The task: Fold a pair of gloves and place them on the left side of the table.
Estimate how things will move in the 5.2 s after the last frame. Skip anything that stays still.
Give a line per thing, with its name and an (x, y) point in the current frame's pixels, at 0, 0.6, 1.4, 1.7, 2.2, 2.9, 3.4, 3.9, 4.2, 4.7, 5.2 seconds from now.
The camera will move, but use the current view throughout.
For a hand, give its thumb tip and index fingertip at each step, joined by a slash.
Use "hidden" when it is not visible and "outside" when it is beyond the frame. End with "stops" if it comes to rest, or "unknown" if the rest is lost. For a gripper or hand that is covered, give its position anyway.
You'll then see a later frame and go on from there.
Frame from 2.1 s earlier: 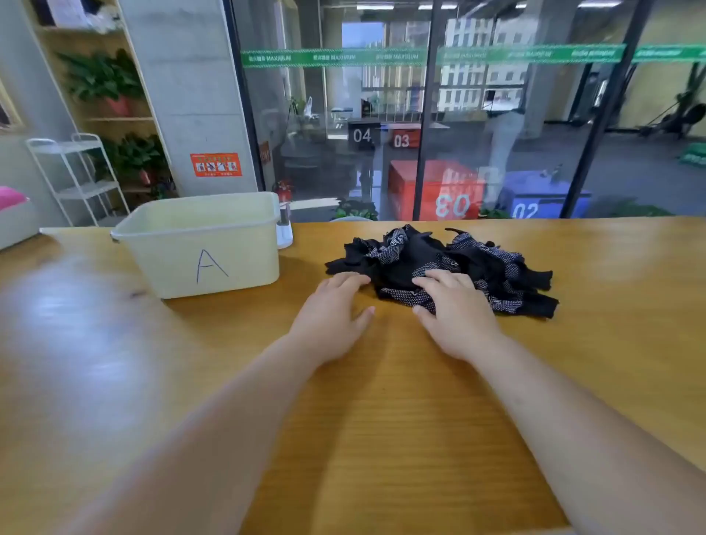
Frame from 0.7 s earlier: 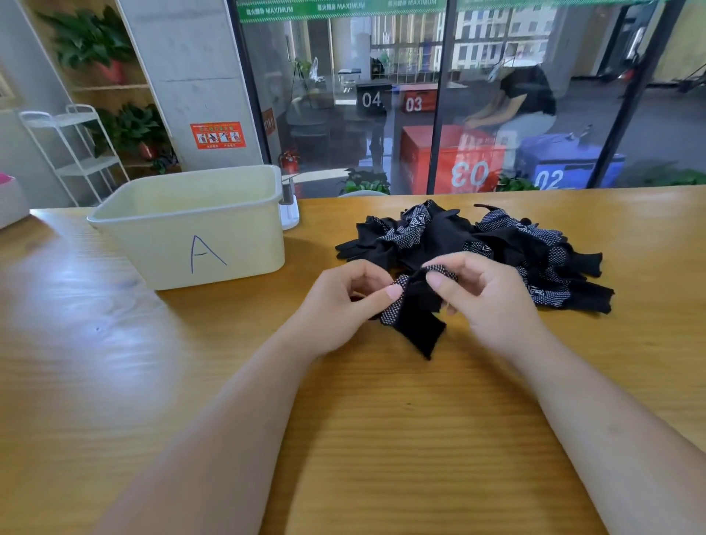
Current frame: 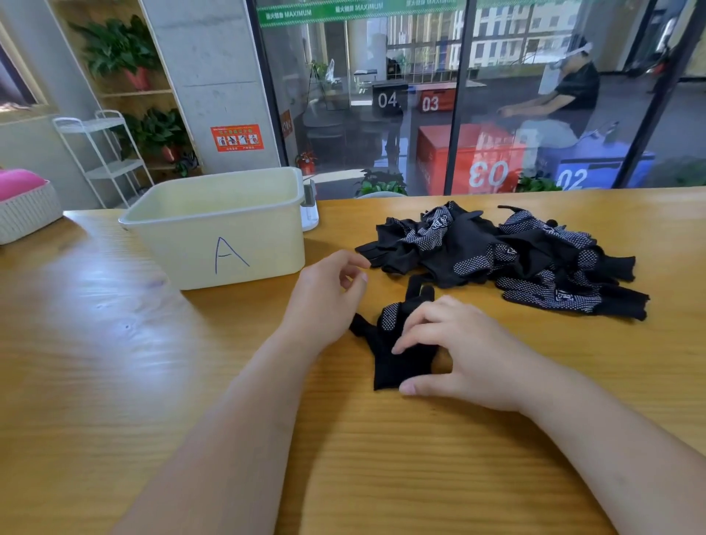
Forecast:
black dotted glove: (399, 336) (377, 271) (359, 327) (346, 353) (346, 353) (346, 353) (346, 353) (346, 353) (346, 353) (346, 353) (318, 364)
black dotted glove: (480, 259) (480, 259) (480, 259) (480, 259) (445, 280) (431, 291) (418, 283) (453, 513) (409, 467) stops
left hand: (363, 272)/(369, 262) (273, 262)/(295, 258) (379, 338)/(369, 322) (367, 343)/(356, 332) (353, 314)/(352, 316) (360, 327)/(355, 319) (375, 360)/(360, 334) (371, 393)/(359, 339) (370, 390)/(359, 327) (361, 385)/(368, 335) (345, 427)/(336, 408)
right hand: (400, 386)/(394, 351) (395, 220)/(383, 224) (399, 360)/(370, 360) (475, 291)/(462, 256) (447, 296)/(456, 299) (481, 253)/(481, 241) (463, 254)/(460, 230) (441, 373)/(435, 354) (421, 408)/(407, 347) (415, 381)/(396, 335) (432, 402)/(412, 389)

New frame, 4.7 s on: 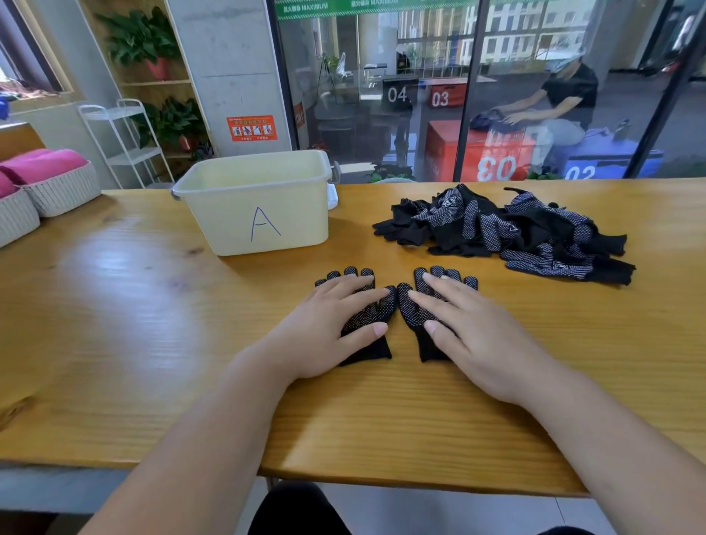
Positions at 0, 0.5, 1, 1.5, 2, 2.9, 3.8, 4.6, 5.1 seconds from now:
black dotted glove: (363, 313) (350, 306) (384, 308) (501, 312) (487, 270) (413, 283) (412, 304) (410, 310) (410, 310)
left hand: (385, 324)/(389, 288) (370, 357)/(363, 343) (391, 281)/(387, 285) (403, 317)/(412, 297) (401, 333)/(383, 314) (391, 342)/(367, 273) (404, 347)/(377, 269) (412, 343)/(397, 293) (414, 342)/(386, 274)
right hand: (429, 321)/(413, 287) (443, 339)/(426, 331) (421, 342)/(419, 293) (523, 266)/(515, 264) (494, 218)/(483, 208) (427, 300)/(419, 293) (421, 335)/(411, 326) (420, 322)/(418, 289) (390, 297)/(391, 268)

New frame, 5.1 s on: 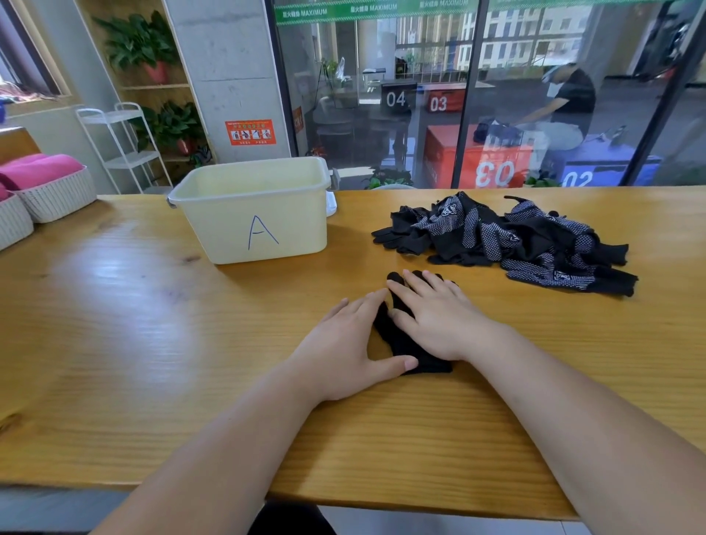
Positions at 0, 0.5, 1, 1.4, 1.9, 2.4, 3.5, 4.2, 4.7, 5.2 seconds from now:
black dotted glove: (404, 331) (404, 331) (422, 319) (422, 314) (421, 316) (421, 319) (419, 324) (417, 323) (418, 320) (409, 319)
black dotted glove: hidden hidden (422, 327) (421, 323) (421, 324) (421, 326) (419, 328) (417, 323) (418, 320) (409, 319)
left hand: (414, 356)/(386, 285) (405, 344)/(394, 291) (407, 364)/(405, 347) (414, 363)/(407, 339) (401, 327)/(404, 324) (397, 334)/(410, 334) (397, 319)/(402, 319) (396, 313)/(393, 312) (386, 312)/(395, 305) (408, 348)/(400, 297)
right hand: (390, 308)/(391, 277) (427, 342)/(420, 294) (433, 370)/(429, 353) (438, 350)/(436, 347) (436, 336)/(438, 334) (439, 340)/(432, 338) (440, 322)/(434, 321) (446, 318)/(440, 304) (451, 323)/(438, 299) (419, 348)/(415, 299)

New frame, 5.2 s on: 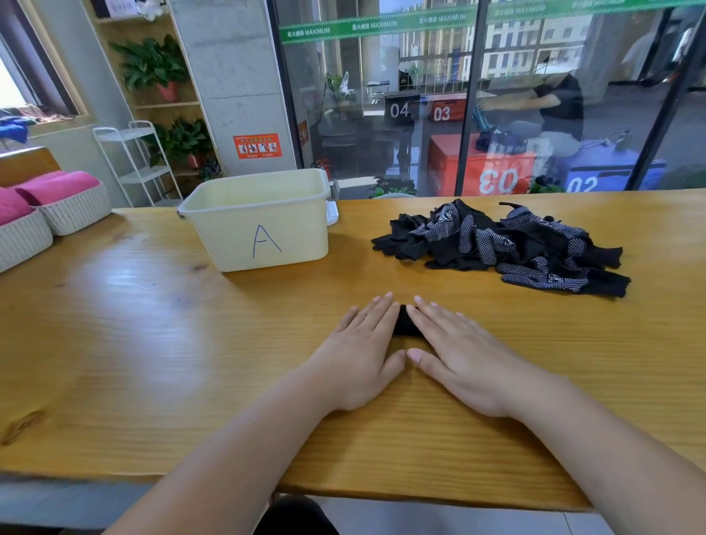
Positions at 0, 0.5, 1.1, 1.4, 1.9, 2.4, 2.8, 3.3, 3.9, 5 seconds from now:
black dotted glove: (405, 321) (361, 332) (265, 311) (216, 309) (165, 315) (149, 321) stops
black dotted glove: (405, 321) (361, 332) (265, 311) (216, 309) (165, 315) (149, 321) stops
black dotted glove: hidden hidden hidden hidden hidden hidden hidden (447, 245) (447, 245) (434, 320)
left hand: (403, 348)/(396, 300) (344, 321)/(346, 300) (246, 318)/(250, 305) (195, 316)/(196, 304) (134, 323)/(134, 316) (206, 305)/(205, 293) (340, 292)/(337, 279) (404, 286)/(401, 272) (400, 289)/(402, 277) (401, 319)/(412, 300)
right hand: (413, 348)/(410, 302) (377, 342)/(369, 324) (266, 321)/(265, 307) (223, 321)/(215, 304) (173, 335)/(164, 309) (257, 317)/(245, 298) (376, 307)/(366, 286) (437, 281)/(442, 262) (438, 279)/(437, 262) (429, 338)/(424, 323)

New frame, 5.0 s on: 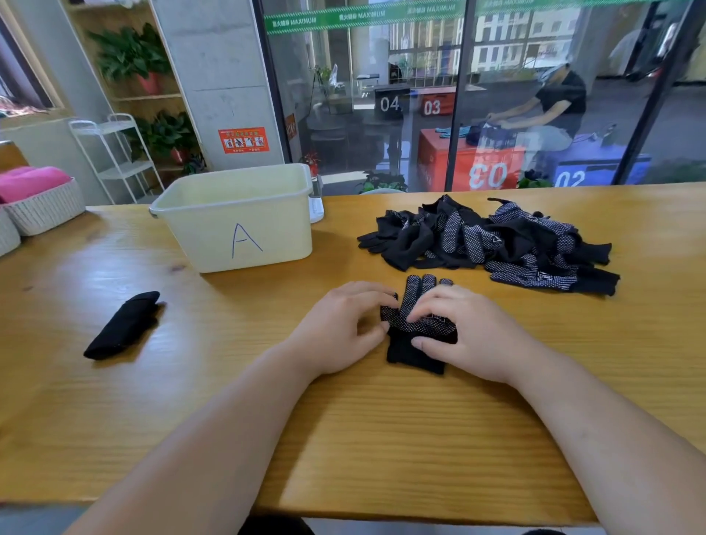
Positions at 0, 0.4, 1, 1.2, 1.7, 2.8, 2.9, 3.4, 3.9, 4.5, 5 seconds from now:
black dotted glove: (419, 323) (435, 325) stops
black dotted glove: (409, 245) (409, 245) (399, 260) (382, 275) (377, 281) (362, 308) (358, 315) (353, 327) stops
left hand: (386, 321)/(397, 302) (411, 300)/(409, 262) (385, 281)/(381, 263) (366, 293)/(356, 283) (359, 258)/(364, 255) (355, 321)/(370, 298) (358, 321)/(365, 304) (362, 311)/(364, 285) (355, 288)/(359, 282) (371, 329)/(365, 292) (374, 355)/(373, 311)
right hand: (415, 341)/(410, 326) (439, 316)/(432, 286) (439, 312)/(445, 299) (439, 311)/(442, 298) (437, 298)/(434, 292) (426, 323)/(423, 296) (419, 330)/(413, 299) (399, 334)/(387, 297) (376, 363)/(363, 326) (410, 332)/(405, 297) (414, 366)/(405, 320)

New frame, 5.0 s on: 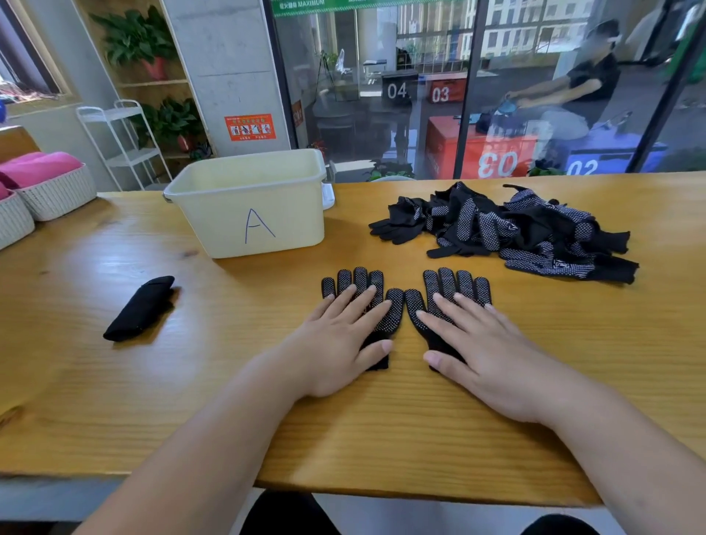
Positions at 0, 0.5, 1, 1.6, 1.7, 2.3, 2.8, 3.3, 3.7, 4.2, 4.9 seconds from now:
black dotted glove: (365, 313) (365, 313) (355, 300) (455, 316) (462, 318) (493, 281) (411, 239) (420, 270) (413, 299) (411, 306) (411, 312)
left hand: (390, 340)/(388, 298) (390, 369)/(385, 338) (377, 325)/(375, 327) (436, 311)/(434, 278) (431, 329)/(428, 287) (406, 332)/(388, 307) (398, 341)/(373, 280) (402, 345)/(367, 266) (404, 347)/(367, 262) (404, 353)/(367, 263) (402, 359)/(374, 274)
right hand: (431, 352)/(420, 306) (447, 355)/(431, 323) (439, 346)/(425, 331) (497, 299)/(482, 287) (512, 294)/(495, 283) (521, 235)/(494, 228) (437, 275)/(414, 270) (446, 271)/(435, 260) (438, 331)/(423, 320) (437, 343)/(423, 329) (426, 351)/(414, 342)

